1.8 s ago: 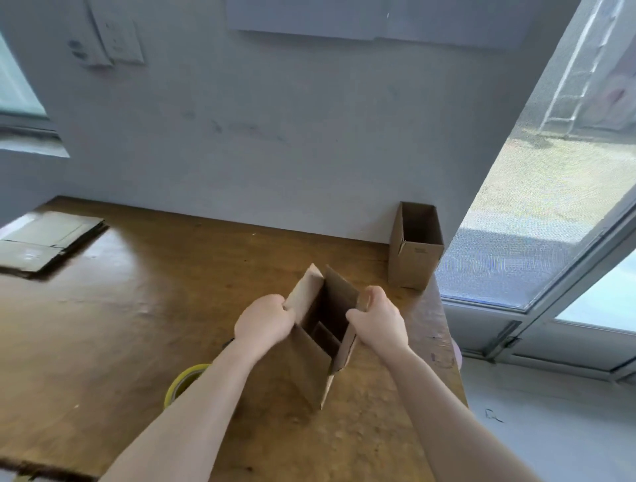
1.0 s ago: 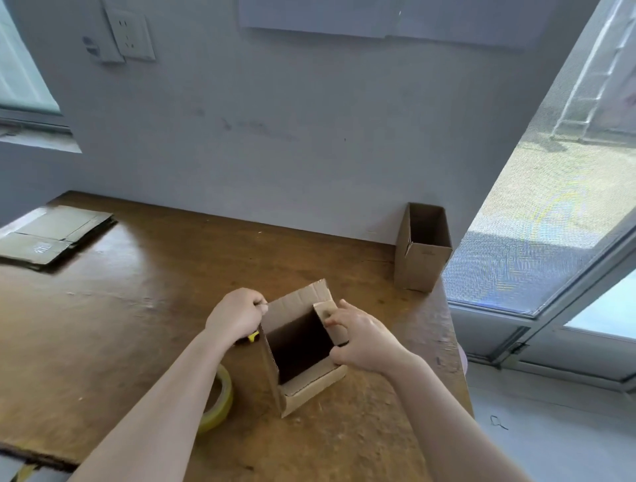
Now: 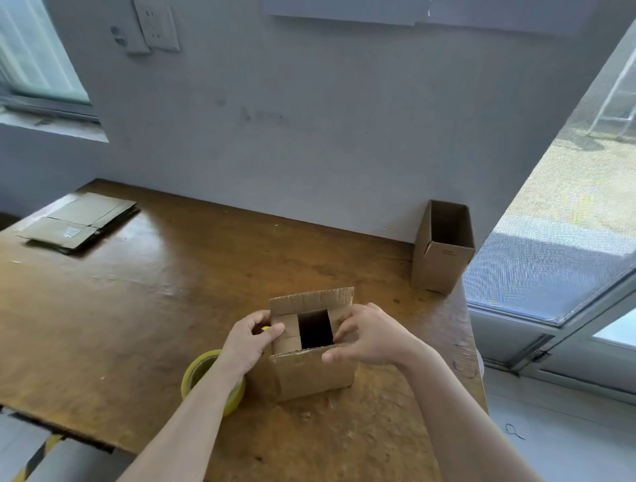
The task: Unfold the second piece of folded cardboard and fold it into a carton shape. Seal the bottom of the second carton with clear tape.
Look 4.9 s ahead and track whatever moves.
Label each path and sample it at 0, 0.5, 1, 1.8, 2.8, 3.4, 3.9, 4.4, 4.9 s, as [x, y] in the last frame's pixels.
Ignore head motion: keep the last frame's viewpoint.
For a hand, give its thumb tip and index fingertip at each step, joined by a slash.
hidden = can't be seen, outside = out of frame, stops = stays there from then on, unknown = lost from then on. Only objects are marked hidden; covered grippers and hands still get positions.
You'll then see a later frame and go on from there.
small brown cardboard carton: [312, 346] [311, 352] [305, 357] [295, 363] [302, 381] [305, 370] stops
yellowish roll of clear tape: [212, 383] [212, 383] [212, 383] [213, 382] hidden [291, 342] [272, 340] [266, 343] [283, 319]
left hand: [281, 325]/[279, 314] [277, 318]/[277, 309] [279, 323]/[286, 323] [234, 389]/[229, 374] [291, 320]/[294, 304] [299, 319]/[308, 304] [277, 298]/[294, 304] [282, 300]/[286, 310] [281, 296]/[287, 297]
right hand: [319, 355]/[332, 341] [327, 335]/[336, 327] [322, 331]/[314, 308] [296, 342]/[298, 341] [302, 341]/[303, 336] [321, 277]/[314, 283] [298, 306]/[326, 300] [288, 313]/[316, 301] [303, 293]/[331, 267]

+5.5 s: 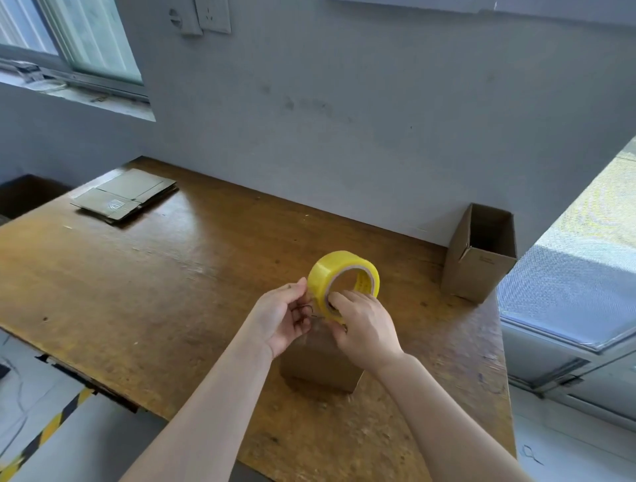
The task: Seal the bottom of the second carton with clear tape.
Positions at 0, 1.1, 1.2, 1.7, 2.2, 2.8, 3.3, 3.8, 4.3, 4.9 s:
small brown cardboard carton: [320, 358] [321, 375] [321, 375] [321, 375] [321, 375] [321, 375] [321, 375] [329, 376] [338, 373] [346, 367]
yellowish roll of clear tape: [343, 286] [334, 336] [333, 335] [333, 334] [356, 341] [345, 339] [346, 339] [346, 341] [355, 343] [425, 410]
left hand: [305, 281]/[311, 293] [303, 339]/[303, 324] [302, 340]/[305, 327] [301, 302]/[295, 317] [286, 312]/[284, 327] [294, 320]/[288, 332] [284, 313]/[281, 318] [308, 303]/[316, 302] [310, 312]/[327, 316] [310, 307]/[324, 312]
right hand: [326, 323]/[329, 310] [323, 293]/[340, 311] [321, 294]/[336, 314] [316, 289]/[327, 314] [322, 298]/[345, 318] [309, 297]/[330, 302] [312, 296]/[330, 304] [318, 293]/[333, 306] [333, 304]/[358, 328] [396, 350]/[421, 381]

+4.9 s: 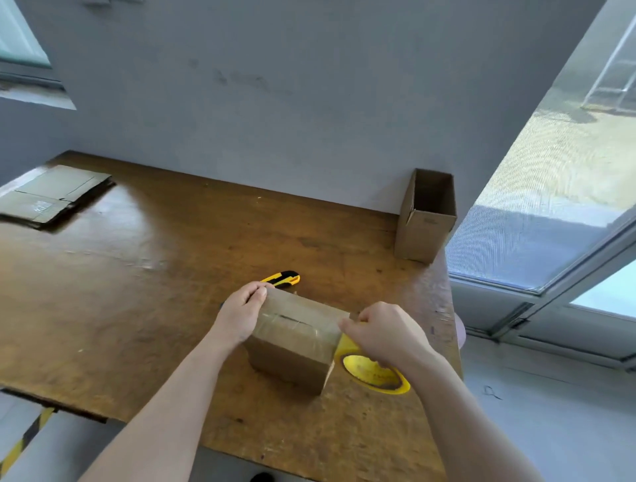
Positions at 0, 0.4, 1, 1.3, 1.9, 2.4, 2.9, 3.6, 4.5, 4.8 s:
small brown cardboard carton: [296, 338] [298, 339] [304, 339] [283, 342] [153, 325] [132, 305] [131, 300] [128, 296] stops
yellowish roll of clear tape: [373, 366] [371, 360] [368, 365] [341, 363] [211, 362] [211, 361] [201, 357] [202, 357] [196, 358] [194, 361]
yellow and black utility knife: [272, 282] [272, 282] [272, 282] [272, 282] [272, 282] [272, 282] [272, 282] [272, 282] [223, 301] [210, 297]
left hand: [260, 286]/[276, 290] [259, 288]/[274, 292] [293, 302]/[252, 281] [273, 303]/[229, 281] [181, 301]/[149, 272] [170, 292]/[154, 264] [177, 321]/[131, 279] [179, 336]/[177, 347] [177, 337]/[171, 336] [176, 339]/[170, 338]
right hand: [343, 315]/[368, 340] [344, 310]/[360, 324] [337, 316]/[353, 319] [312, 317]/[328, 332] [185, 352]/[194, 355] [168, 343]/[194, 349] [167, 359]/[185, 346] [183, 348]/[189, 351] [205, 320]/[209, 316] [192, 310]/[196, 312]

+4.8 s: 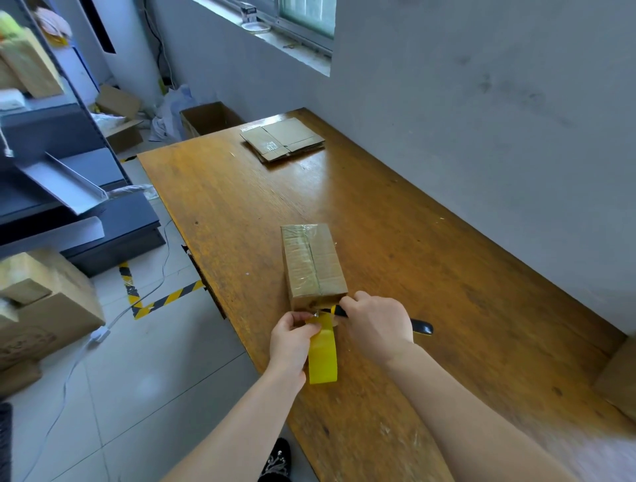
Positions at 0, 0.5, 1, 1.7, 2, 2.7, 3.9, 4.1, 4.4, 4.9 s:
yellowish roll of clear tape: [322, 351] [308, 353] [302, 351] [294, 358] [291, 345] [297, 305] [367, 272] stops
yellow and black utility knife: [380, 320] [388, 331] [387, 340] stops
left hand: [318, 321]/[314, 316] [314, 322]/[311, 317] [304, 316]/[308, 316] [299, 314]/[302, 321] [300, 306]/[303, 308] [290, 256]/[298, 257] [273, 254]/[278, 269] [279, 268]/[281, 278] [277, 275]/[282, 283] [288, 281]/[290, 290]
right hand: [344, 306]/[346, 309] [374, 322]/[369, 326] [333, 300]/[348, 272] [308, 310]/[315, 262] [311, 292]/[316, 274] [303, 255]/[303, 257] [342, 242]/[365, 247] [336, 246]/[362, 250] stops

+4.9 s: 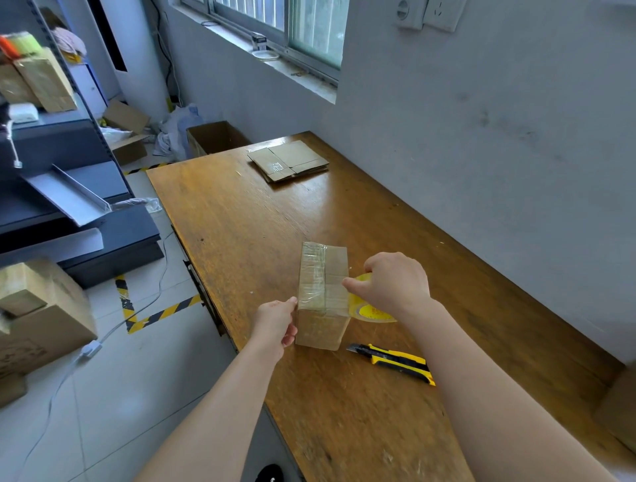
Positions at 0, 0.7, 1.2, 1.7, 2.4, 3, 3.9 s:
small brown cardboard carton: [322, 295] [322, 295] [327, 293] [328, 291] [335, 272] [333, 271] [329, 268]
yellowish roll of clear tape: [372, 300] [371, 303] [378, 320] [369, 329] [332, 333] [328, 341] [322, 347]
left hand: [293, 302]/[295, 311] [277, 276]/[287, 276] [297, 277]/[302, 300] [299, 278]/[307, 293] [314, 277]/[311, 259] [321, 291]/[310, 254] [322, 312]/[295, 305]
right hand: [341, 269]/[363, 274] [341, 271]/[364, 281] [356, 277]/[373, 293] [358, 293]/[365, 299] [332, 314]/[331, 324] [321, 302]/[322, 311] [312, 333]/[315, 327]

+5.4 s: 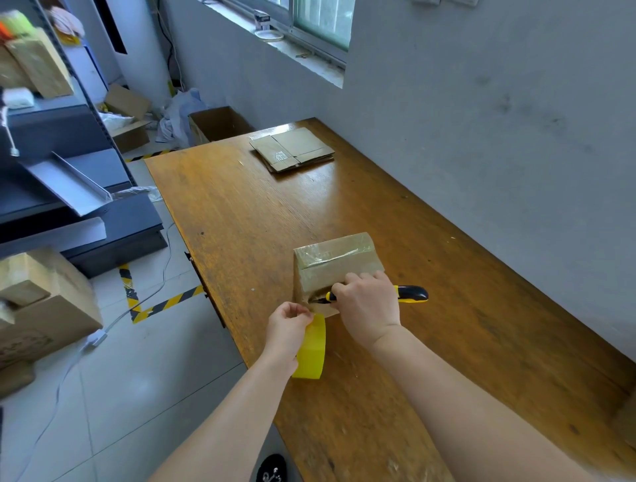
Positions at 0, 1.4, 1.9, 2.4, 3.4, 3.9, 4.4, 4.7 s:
small brown cardboard carton: [336, 268] [340, 272] [337, 273] [337, 281] [318, 342] stops
yellowish roll of clear tape: [309, 347] [289, 351] [282, 344] [280, 330] [292, 293] [323, 279] [350, 299] [379, 297]
yellow and black utility knife: [373, 295] [376, 364] stops
left hand: [311, 312]/[311, 312] [298, 318]/[297, 317] [286, 312]/[287, 311] [284, 300]/[285, 298] [296, 253]/[296, 203] [283, 228]/[290, 238] [288, 251]/[287, 262] [286, 260]/[287, 272]
right hand: [347, 310]/[351, 311] [297, 297]/[318, 267] [304, 303]/[318, 269] [338, 291]/[336, 245] [303, 251]/[301, 258] [316, 253]/[323, 246] [324, 275]/[345, 288] [345, 251]/[373, 255]

